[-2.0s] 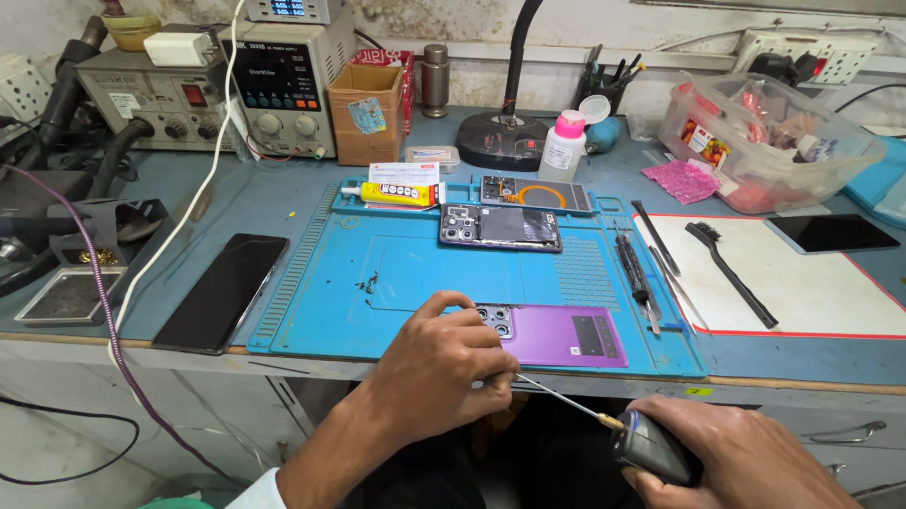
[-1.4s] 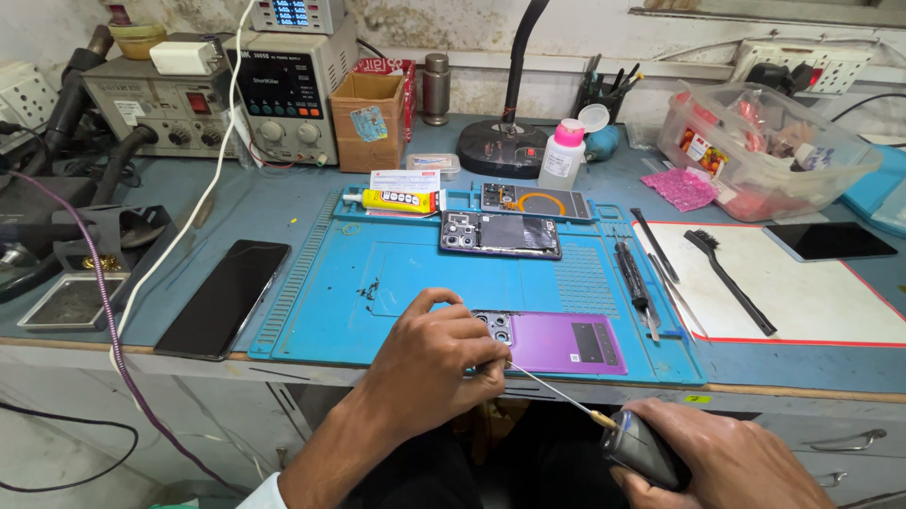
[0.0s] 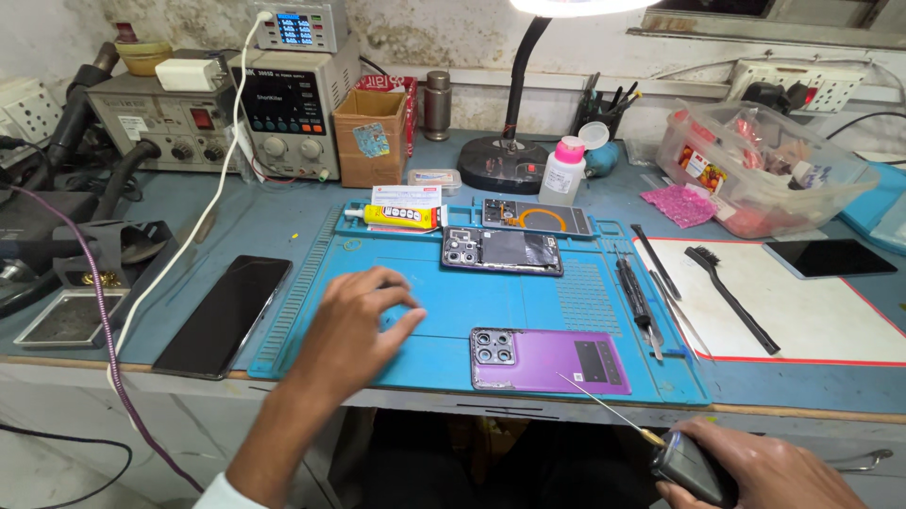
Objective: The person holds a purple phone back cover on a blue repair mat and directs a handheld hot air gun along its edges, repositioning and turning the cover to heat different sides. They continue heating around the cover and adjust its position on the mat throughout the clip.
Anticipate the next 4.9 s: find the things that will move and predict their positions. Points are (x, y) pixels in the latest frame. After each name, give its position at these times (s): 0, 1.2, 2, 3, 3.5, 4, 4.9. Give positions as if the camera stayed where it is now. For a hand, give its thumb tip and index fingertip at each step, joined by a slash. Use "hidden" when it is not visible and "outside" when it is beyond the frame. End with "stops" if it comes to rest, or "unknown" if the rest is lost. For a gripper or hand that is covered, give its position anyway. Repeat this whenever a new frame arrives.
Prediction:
purple phone back cover: (549, 362) (540, 372) (541, 373) (543, 366) (522, 331) (522, 348) (521, 350)
dark handheld tool with thin metal rod: (694, 469) (742, 474) (745, 474) (746, 476) (722, 475) (675, 467) (665, 483)
left hand: (422, 319)/(416, 307) (513, 412)/(557, 329) (516, 409)/(560, 330) (527, 405)/(561, 310) (540, 316)/(534, 261) (537, 328)/(529, 274) (535, 328)/(509, 262)
right hand: (673, 494)/(681, 435) (727, 497)/(725, 454) (736, 500)/(728, 455) (735, 498)/(724, 445) (698, 498)/(694, 436) (663, 492)/(666, 448) (649, 505)/(638, 453)

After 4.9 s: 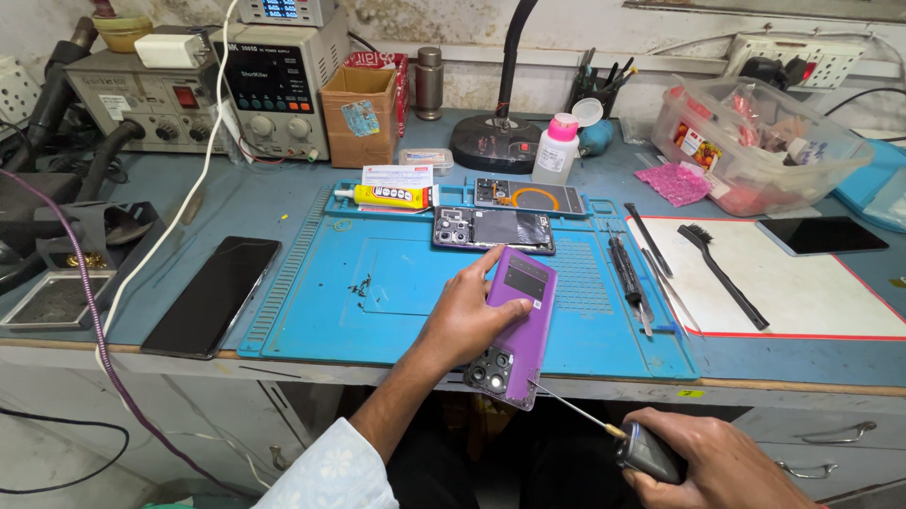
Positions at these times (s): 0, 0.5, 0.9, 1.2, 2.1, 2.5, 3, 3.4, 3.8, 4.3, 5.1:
purple phone back cover: (514, 329) (514, 327) (515, 326) (514, 328) (513, 328) (514, 328) (513, 327) (513, 319) (534, 347) hidden hidden
dark handheld tool with thin metal rod: (654, 457) (656, 464) (664, 437) (667, 439) (672, 436) (672, 437) (674, 434) (672, 424) (673, 412) (675, 418) (638, 400)
left hand: (528, 308)/(502, 243) (528, 306)/(503, 243) (527, 305)/(500, 241) (527, 305)/(500, 242) (525, 304)/(501, 242) (524, 304)/(501, 242) (525, 304)/(501, 242) (518, 295)/(485, 234) (533, 303)/(524, 250) (521, 342)/(534, 317) (493, 361)/(496, 356)
right hand: (638, 478)/(629, 429) (633, 488)/(630, 436) (657, 462)/(654, 423) (654, 465)/(658, 425) (664, 464)/(655, 413) (662, 463)/(655, 416) (665, 460)/(655, 411) (652, 454)/(656, 402) (651, 439)/(654, 383) (651, 446)/(657, 402) (617, 432)/(616, 376)

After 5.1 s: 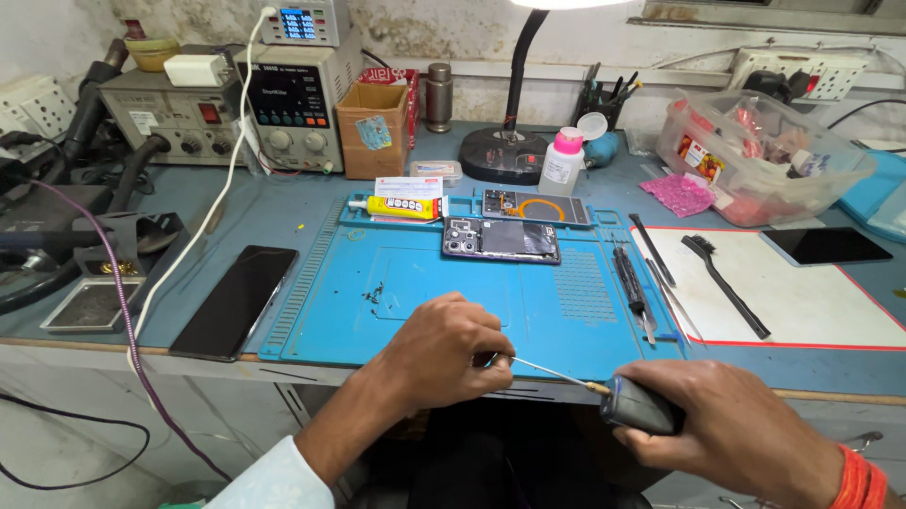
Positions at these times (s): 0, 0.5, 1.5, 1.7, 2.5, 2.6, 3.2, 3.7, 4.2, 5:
dark handheld tool with thin metal rod: (643, 407) (608, 407) (695, 363) (706, 366) (667, 355) (634, 346) (381, 257) (383, 222) stops
left hand: (501, 366)/(504, 362) (475, 355)/(482, 353) outside/(559, 481) outside/(553, 490) (480, 303)/(447, 242) (517, 291)/(498, 240) (483, 248)/(502, 248) (462, 272)/(480, 268) (456, 276)/(475, 271) (445, 282)/(466, 274)
right hand: (622, 438)/(621, 383) (594, 436)/(596, 379) (668, 383)/(686, 345) (681, 388)/(700, 356) (629, 368)/(640, 347) (595, 351)/(608, 314) (554, 256)/(549, 224) (524, 298)/(529, 306) (505, 316)/(528, 321) (493, 309)/(517, 326)

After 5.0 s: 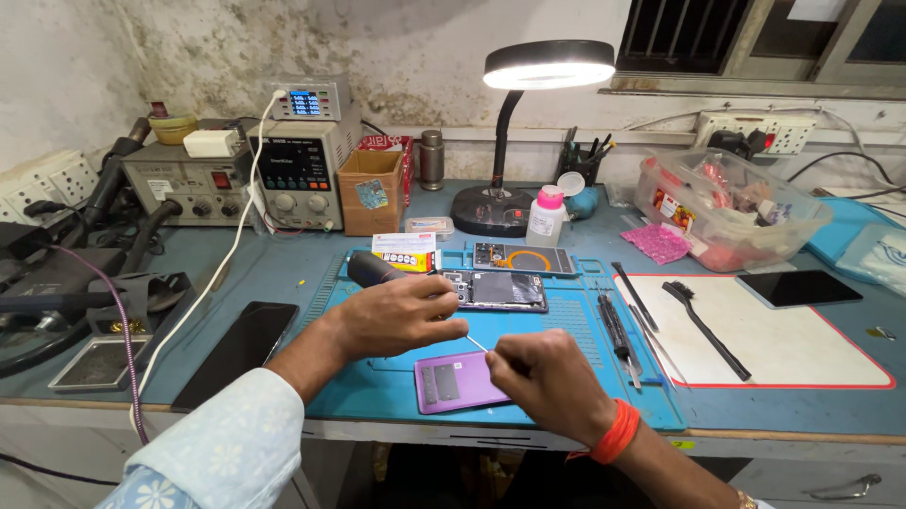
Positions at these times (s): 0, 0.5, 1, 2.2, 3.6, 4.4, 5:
dark handheld tool with thin metal rod: (382, 276) (391, 265) (360, 293) (391, 272) (387, 194) (375, 201) (416, 233)
left hand: (439, 332)/(459, 324) (447, 321)/(464, 316) (448, 319)/(470, 311) (473, 298)/(495, 297) (365, 202)/(403, 201) (368, 200)/(385, 200) (411, 226)/(424, 230)
right hand: (485, 358)/(510, 374) (498, 350)/(519, 382) (517, 331)/(517, 325) (538, 313)/(559, 320) (483, 329)/(450, 354) (454, 340)/(467, 368) (506, 351)/(521, 385)

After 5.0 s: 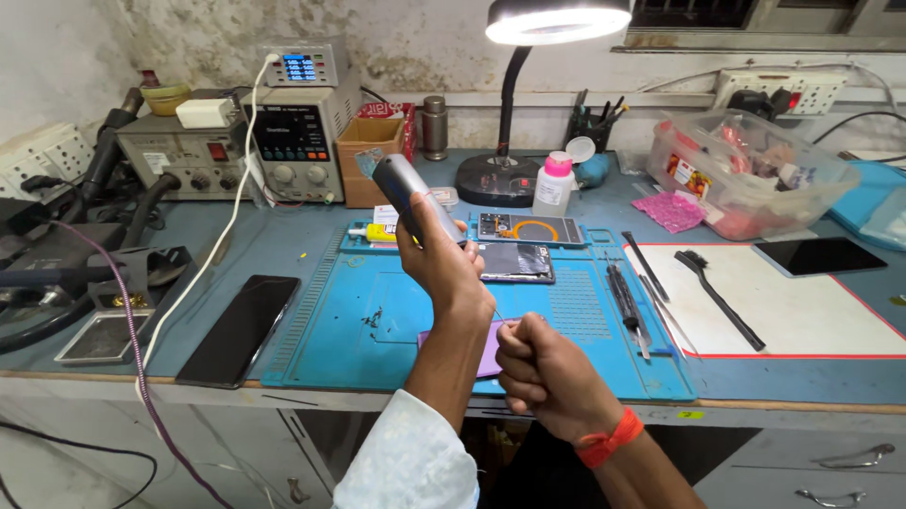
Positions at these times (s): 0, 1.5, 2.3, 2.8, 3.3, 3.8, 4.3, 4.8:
dark handheld tool with thin metal rod: (419, 204) (412, 209) (444, 142) (454, 142) (416, 176) (424, 180) (414, 166) (580, 335)
left hand: (413, 196)/(427, 201) (402, 200)/(423, 208) (436, 145)/(458, 139) (445, 154)/(461, 141) (426, 181)/(411, 172) (431, 184)/(420, 179) (395, 174)/(425, 170) (568, 287)/(577, 296)
right hand: (512, 323)/(528, 356) (501, 331)/(521, 343) (545, 296)/(525, 295) (527, 316)/(519, 335) (522, 320)/(531, 338) (528, 319)/(536, 353) (516, 325)/(505, 326) (578, 330)/(562, 264)

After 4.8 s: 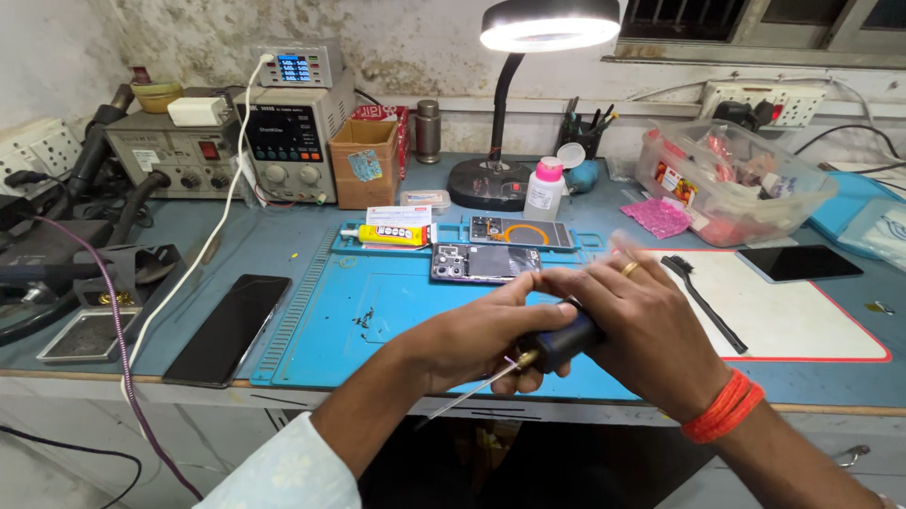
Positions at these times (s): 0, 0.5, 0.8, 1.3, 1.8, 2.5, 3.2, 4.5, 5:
dark handheld tool with thin metal rod: (569, 336) (561, 377) (562, 399) (576, 403) (378, 310) (387, 267) (388, 269) (397, 303) (385, 347)
left hand: (557, 289)/(566, 298) (523, 234)/(542, 220) (529, 249)/(544, 237) (521, 246)/(546, 241) (548, 287)/(555, 285) (528, 298)/(538, 301) (527, 309)/(526, 305) (527, 379)/(544, 379) (519, 397)/(551, 391)
right hand: (567, 332)/(552, 266) (549, 364)/(531, 362) (564, 370)/(534, 379) (570, 380)/(546, 373) (599, 294)/(589, 260) (575, 315)/(586, 311) (590, 327)/(601, 334) (592, 410)/(637, 420) (606, 421)/(627, 418)

